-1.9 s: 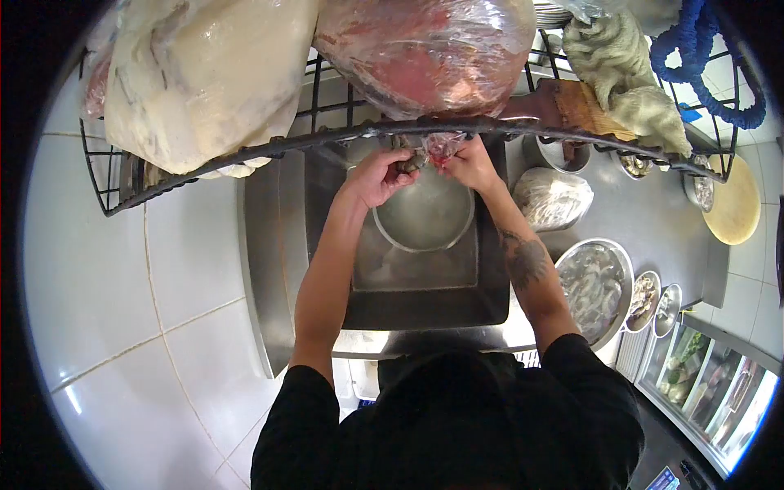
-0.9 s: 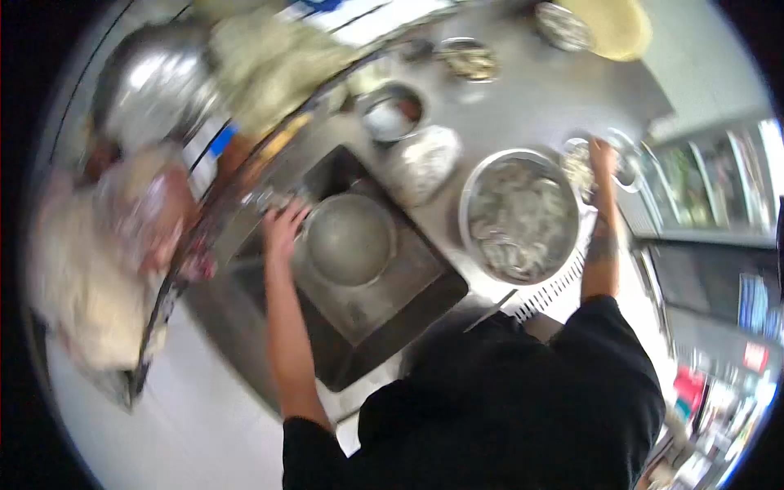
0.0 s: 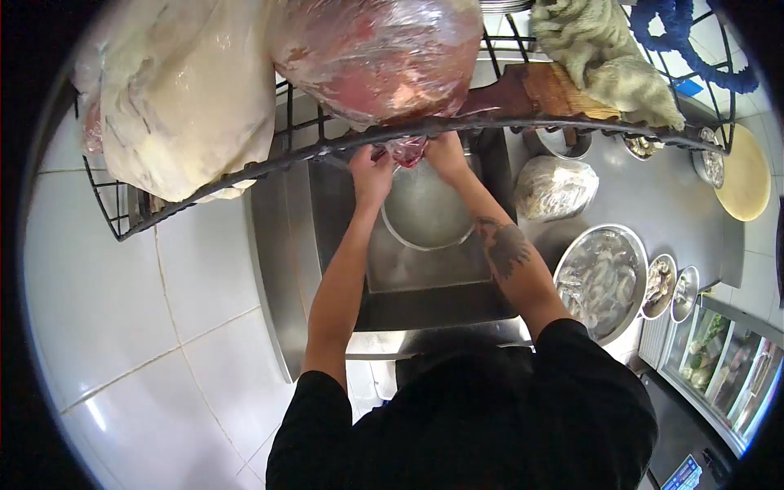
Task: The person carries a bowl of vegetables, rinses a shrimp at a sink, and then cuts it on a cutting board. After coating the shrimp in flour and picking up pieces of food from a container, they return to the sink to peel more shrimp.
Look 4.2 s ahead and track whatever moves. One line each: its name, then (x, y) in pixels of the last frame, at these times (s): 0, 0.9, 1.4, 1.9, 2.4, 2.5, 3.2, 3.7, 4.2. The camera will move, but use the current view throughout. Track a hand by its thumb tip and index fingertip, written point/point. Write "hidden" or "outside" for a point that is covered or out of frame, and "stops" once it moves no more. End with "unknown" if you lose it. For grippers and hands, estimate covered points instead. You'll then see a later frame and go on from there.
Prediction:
grey raw shrimp with dark tail: (404, 144) (397, 161) (397, 158) (401, 161) (394, 160) (397, 160) (381, 159) (388, 166) (390, 175)
grey raw shrimp: hidden hidden hidden hidden hidden hidden (429, 148) (421, 163) (423, 165)
left hand: (391, 145)/(386, 140) (414, 153)/(406, 141) (414, 149)/(405, 138) (420, 149)/(408, 138) (415, 150)/(403, 141) (418, 151)/(406, 144) (410, 152)/(407, 145) (407, 164)/(402, 157) (412, 174)/(406, 166)
right hand: (415, 129)/(412, 139) (422, 132)/(416, 134) (428, 130)/(422, 137) (432, 128)/(420, 130) (437, 133)/(422, 123) (439, 131)/(426, 125) (435, 141)/(426, 134) (438, 151)/(425, 135) (437, 151)/(434, 145)

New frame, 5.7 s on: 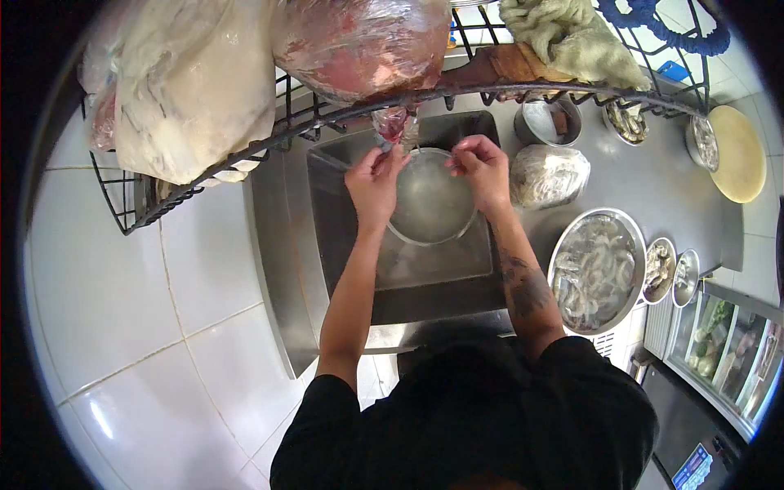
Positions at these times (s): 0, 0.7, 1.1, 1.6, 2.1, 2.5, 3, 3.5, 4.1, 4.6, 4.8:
grey raw shrimp with dark tail: (383, 145) (418, 154) (409, 145) (387, 144) (410, 158) (412, 144) (411, 140) (420, 137) (416, 133) (416, 148) (416, 151)
grey raw shrimp: (409, 135) (430, 130) (428, 128) (418, 134) (436, 148) (441, 160) (443, 157) (444, 157) (449, 146) hidden hidden
shrimp head and shell: hidden hidden hidden hidden hidden (462, 143) (464, 148) (468, 153) (470, 149) (584, 169) (675, 220)
left hand: (397, 146)/(397, 140) (418, 155)/(413, 138) (418, 146)/(413, 138) (406, 145)/(411, 146) (409, 156)/(422, 157) (425, 155)/(425, 151) (427, 152)/(430, 148) (425, 151)/(431, 148) (437, 149)/(443, 141) (430, 147)/(429, 146) (412, 139)/(410, 138)
right hand: (463, 146)/(457, 144) (426, 141)/(421, 140) (428, 142)/(420, 135) (438, 133)/(435, 119) (459, 134)/(454, 124) (452, 154)/(446, 152) (455, 145)/(451, 151) (466, 138)/(463, 151) (482, 136)/(468, 137) (601, 165)/(587, 165) (679, 215)/(672, 211)

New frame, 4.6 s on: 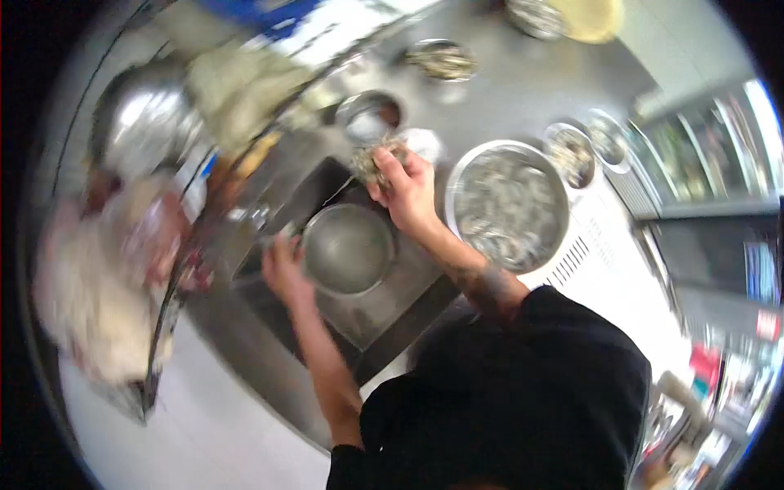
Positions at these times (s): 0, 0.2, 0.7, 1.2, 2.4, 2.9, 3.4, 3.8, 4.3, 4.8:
grey raw shrimp with dark tail: (281, 237) (288, 236) (286, 229) (303, 255) (318, 294) (314, 297) (313, 301) (305, 310) (297, 339) (366, 361)
grey raw shrimp: hidden hidden hidden hidden (339, 275) (335, 277) (336, 281) (327, 291) hidden hidden
shrimp head and shell: (375, 163) (528, 111) hidden hidden hidden hidden hidden hidden hidden hidden
left hand: (280, 234)/(283, 232) (277, 231)/(279, 229) (272, 218)/(275, 217) (293, 242)/(296, 241) (370, 250)/(370, 234) (368, 250)/(369, 229) (371, 256)/(367, 240) (364, 269)/(358, 248) (302, 319)/(302, 317) (356, 354)/(355, 350)
right hand: (384, 147)/(377, 157) (527, 104)/(521, 106) (544, 134)/(546, 125) (369, 187)/(356, 189) (359, 244)/(367, 223) (360, 243)/(370, 222) (356, 252)/(365, 232) (347, 260)/(354, 241) (347, 226)/(352, 224) (362, 258)/(360, 251)

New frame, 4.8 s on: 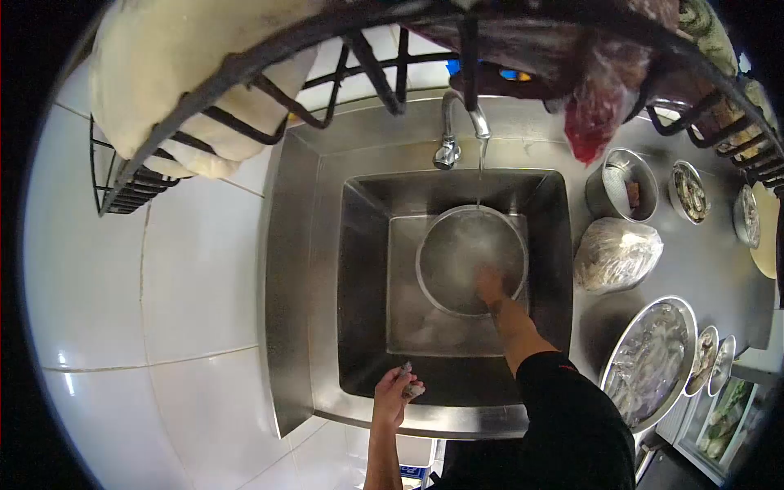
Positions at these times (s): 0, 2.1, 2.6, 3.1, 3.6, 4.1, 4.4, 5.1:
grey raw shrimp with dark tail: (410, 387) hidden hidden hidden hidden hidden hidden outside

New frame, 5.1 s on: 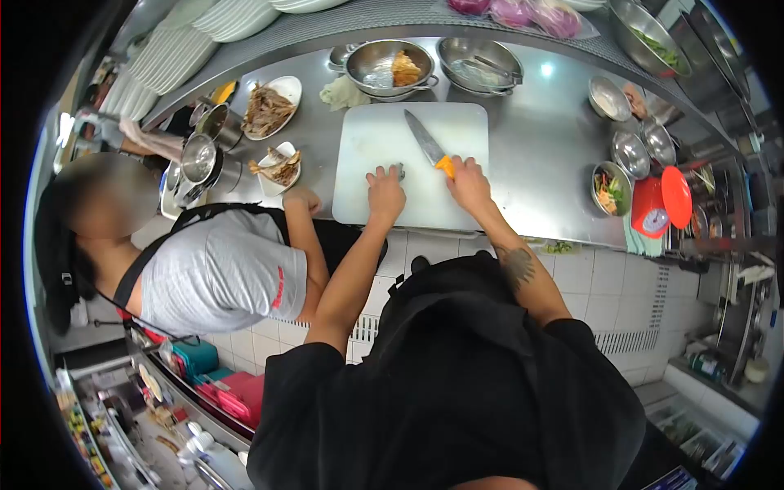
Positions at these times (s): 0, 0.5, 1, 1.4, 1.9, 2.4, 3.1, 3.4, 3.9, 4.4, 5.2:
grey raw shrimp with dark tail: (399, 171) (429, 174) (435, 176) (434, 175) (434, 175) (430, 180) (427, 187) (429, 188) (437, 179) stops
grey raw shrimp: (437, 247) (390, 176) (390, 176) (390, 176) (390, 176) (390, 176) (390, 176) (390, 176) (392, 172) (393, 184) (394, 183)
knife with orange handle: (435, 152) (500, 192) (468, 196) (465, 194) (469, 213) (465, 217) (470, 247) (472, 254) (459, 237) (435, 200) (431, 204)
left hand: (395, 185)/(390, 167) (432, 181)/(425, 173) (438, 183)/(433, 173) (437, 182)/(432, 175) (438, 182)/(432, 176) (436, 190)/(431, 195) (438, 192)/(431, 196) (439, 192)/(433, 195) (398, 182)/(390, 169) (395, 188)/(389, 180) (396, 188)/(391, 181)
right hand: (453, 177)/(456, 159) (503, 203)/(506, 201) (476, 201)/(471, 177) (473, 196)/(465, 177) (476, 219)/(469, 196) (474, 220)/(467, 198) (481, 255)/(475, 232) (481, 259)/(477, 236) (476, 248)/(465, 228) (438, 204)/(432, 184) (432, 205)/(426, 187)

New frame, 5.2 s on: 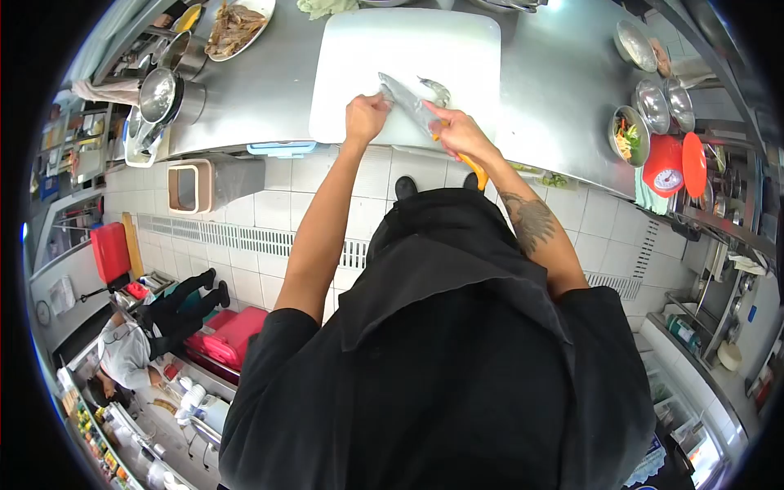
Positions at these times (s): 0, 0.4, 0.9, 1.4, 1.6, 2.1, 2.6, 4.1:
grey raw shrimp with dark tail: (437, 89) (437, 89) (437, 89) (437, 89) (437, 89) (437, 89) (437, 89) (540, 98)
grey raw shrimp: (386, 96) (384, 99) (379, 103) (381, 106) (382, 109) (384, 101) (382, 109) (528, 105)
knife with orange handle: (429, 121) (436, 157) (437, 154) (441, 171) (450, 173) (458, 70) stops
steel bowl of flour: (636, 47) (636, 47) (636, 47) (636, 47) (636, 47) (636, 47) (636, 47) (607, 110)
left hand: (388, 101)/(381, 93) (388, 103)/(382, 104) (388, 110)/(383, 116) (386, 110)/(380, 110) (382, 110)/(376, 111) (392, 110)/(379, 108) (388, 116)/(375, 114) (544, 111)/(535, 104)
right hand: (433, 123)/(425, 101) (445, 160)/(436, 137) (446, 156)/(435, 131) (455, 178)/(443, 152) (466, 184)/(455, 156) (466, 85)/(454, 64) (644, 95)/(649, 101) (623, 144)/(617, 138)

